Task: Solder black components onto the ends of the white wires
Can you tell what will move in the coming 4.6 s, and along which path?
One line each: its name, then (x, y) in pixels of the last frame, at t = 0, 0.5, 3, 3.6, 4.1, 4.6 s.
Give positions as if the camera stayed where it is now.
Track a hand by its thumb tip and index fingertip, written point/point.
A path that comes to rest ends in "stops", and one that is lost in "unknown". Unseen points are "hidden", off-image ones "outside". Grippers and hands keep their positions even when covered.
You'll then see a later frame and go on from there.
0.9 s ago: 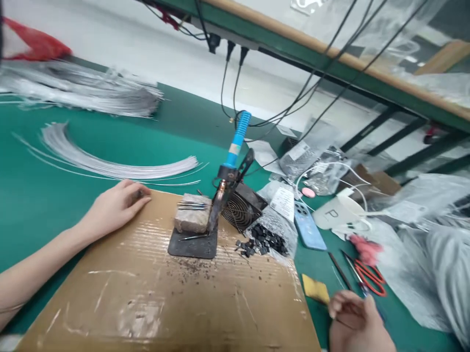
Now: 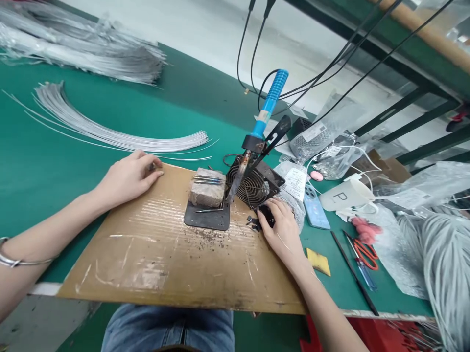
clear plastic component bag with white label: (291, 190) (291, 190) (306, 193) (300, 198) (306, 191) (306, 191)
pile of small black components: (261, 217) (265, 220) (273, 230) (273, 230) (277, 216) (275, 218)
right hand: (260, 211)/(259, 203) (264, 232)/(260, 223) (325, 167)/(329, 185) (337, 171)/(329, 187) (259, 239)/(247, 223) (251, 241)/(243, 229)

